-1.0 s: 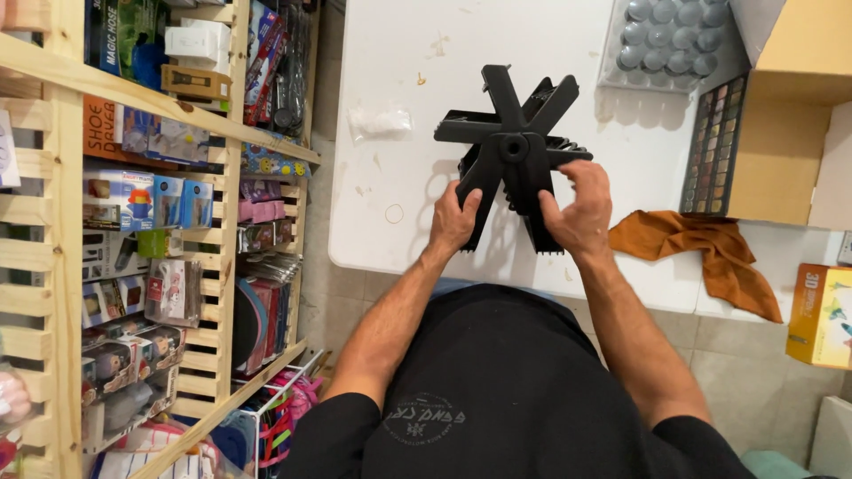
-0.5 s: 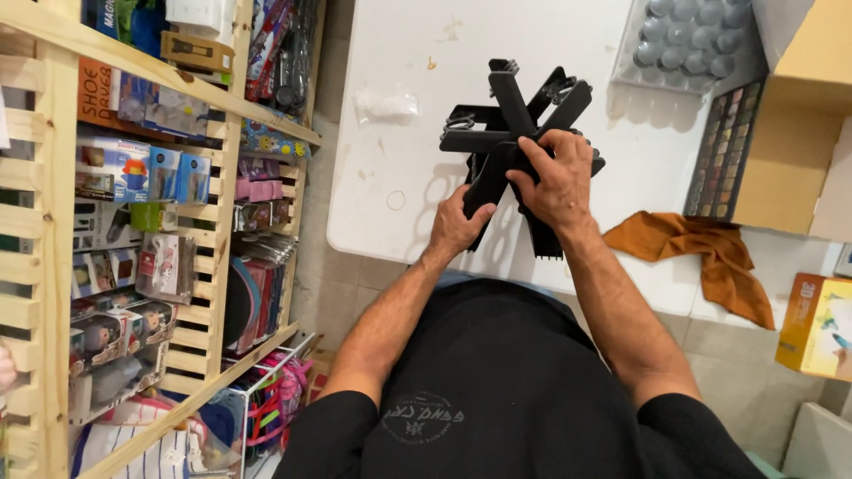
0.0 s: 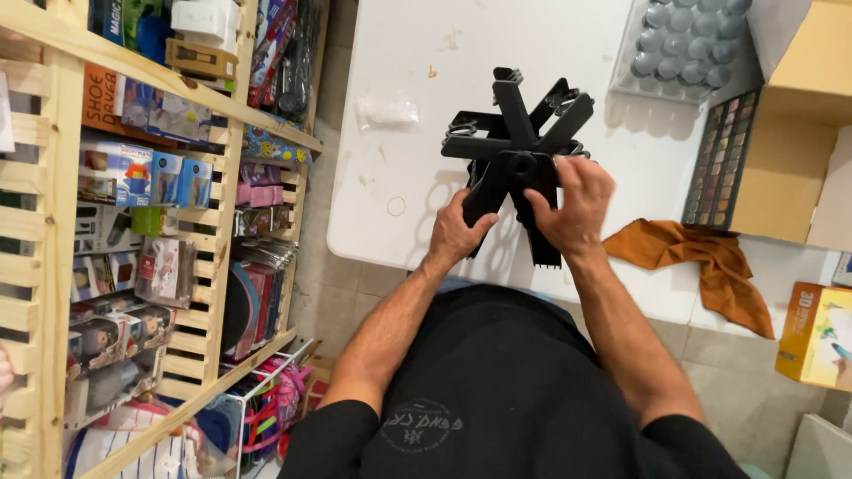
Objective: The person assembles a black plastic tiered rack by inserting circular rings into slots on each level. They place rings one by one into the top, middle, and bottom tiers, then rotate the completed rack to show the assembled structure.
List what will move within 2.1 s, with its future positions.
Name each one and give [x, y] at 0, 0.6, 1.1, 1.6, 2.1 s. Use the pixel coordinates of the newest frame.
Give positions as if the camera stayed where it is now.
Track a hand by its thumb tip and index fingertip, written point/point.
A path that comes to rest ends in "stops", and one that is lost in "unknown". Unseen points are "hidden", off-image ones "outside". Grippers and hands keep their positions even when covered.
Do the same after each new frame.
left hand: [496, 214]/[471, 193] [484, 220]/[461, 224] [485, 223]/[460, 230] [483, 223]/[459, 230] [483, 242]/[456, 244]
right hand: [524, 189]/[558, 155] [535, 215]/[559, 202] [539, 214]/[575, 178] [541, 213]/[578, 159] [537, 240]/[556, 230]

